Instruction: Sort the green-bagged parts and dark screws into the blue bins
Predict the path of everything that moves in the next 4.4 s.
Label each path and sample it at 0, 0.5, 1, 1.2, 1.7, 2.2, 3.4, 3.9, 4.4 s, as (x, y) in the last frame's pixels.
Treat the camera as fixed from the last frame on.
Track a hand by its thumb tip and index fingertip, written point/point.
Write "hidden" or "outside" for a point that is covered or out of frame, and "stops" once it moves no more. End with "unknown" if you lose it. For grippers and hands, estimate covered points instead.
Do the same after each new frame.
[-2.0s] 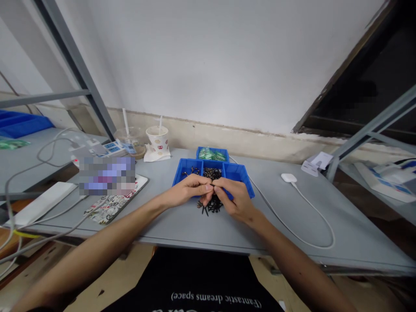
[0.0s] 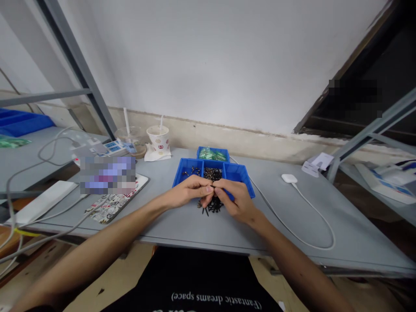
left hand: (216, 189)/(207, 204) (215, 189)/(207, 205) (215, 188)/(208, 203) (215, 188)/(207, 204) (216, 188)/(208, 204) (215, 189)/(207, 204) (217, 192)/(212, 206) (214, 188)/(216, 191) (206, 175)/(207, 182)
right hand: (216, 190)/(212, 197) (216, 192)/(210, 195) (216, 190)/(211, 196) (217, 191)/(209, 193) (216, 190)/(210, 195) (217, 192)/(209, 194) (223, 192)/(218, 194) (224, 190)/(218, 190) (221, 187)/(219, 187)

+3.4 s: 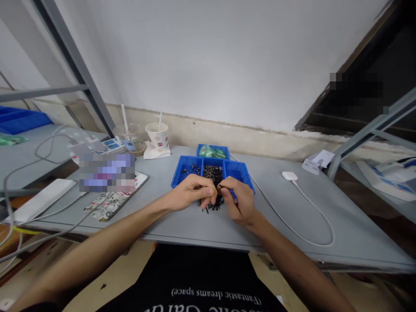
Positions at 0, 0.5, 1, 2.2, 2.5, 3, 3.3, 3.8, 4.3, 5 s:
small dark screw: (218, 186) (221, 184) (219, 182) (217, 179) (218, 181) (217, 183) (222, 178) hidden hidden hidden
left hand: (217, 190)/(212, 204) (214, 186)/(216, 189) (206, 173)/(206, 179) (213, 178)/(213, 179) (214, 179)/(213, 184) (213, 179)/(211, 187) (215, 181)/(214, 184) (211, 180)/(215, 180) stops
right hand: (223, 189)/(218, 192) (224, 188)/(218, 188) (221, 185)/(219, 185) (222, 182)/(221, 181) (222, 182)/(221, 186) (220, 183)/(220, 189) (226, 180)/(224, 180) (258, 158)/(255, 157) (214, 193)/(212, 195) (219, 199)/(214, 201)

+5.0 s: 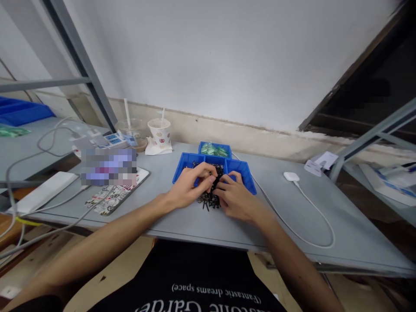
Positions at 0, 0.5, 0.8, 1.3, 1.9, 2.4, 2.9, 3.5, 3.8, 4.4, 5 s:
left hand: (214, 179)/(216, 176) (211, 175)/(212, 175) (211, 175)/(209, 174) (210, 175)/(210, 177) (210, 174)/(209, 176) (211, 176)/(211, 177) (210, 174)/(208, 180) (212, 176)/(209, 178) (213, 177)/(207, 178) (212, 179)/(209, 184) (214, 180)/(212, 178)
right hand: (220, 197)/(215, 199) (221, 197)/(217, 200) (218, 196)/(217, 200) (218, 196)/(215, 201) (215, 195)/(210, 198) (215, 193)/(211, 197) (222, 173)/(217, 177) (224, 175)/(218, 177) (225, 175)/(218, 177) (224, 175)/(218, 177) (223, 172)/(224, 172)

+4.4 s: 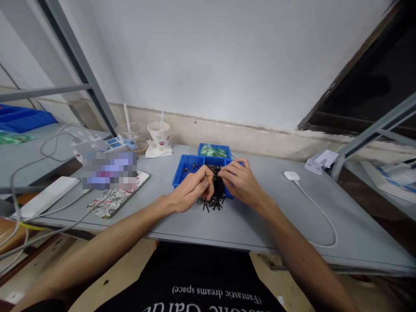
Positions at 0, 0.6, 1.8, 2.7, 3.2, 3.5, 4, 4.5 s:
small dark screw: hidden (214, 180) (214, 175) (217, 175) (215, 177) (216, 179) (226, 172) hidden
left hand: (211, 180)/(208, 185) (213, 181)/(211, 179) (212, 178)/(213, 175) (214, 176)/(216, 176) (214, 176)/(215, 179) stops
right hand: (223, 176)/(217, 178) (222, 173)/(223, 173) (219, 180)/(215, 177) (223, 176)/(218, 176) (219, 179)/(217, 178) (218, 180)/(217, 175) (229, 172)/(227, 176) (230, 169)/(234, 177)

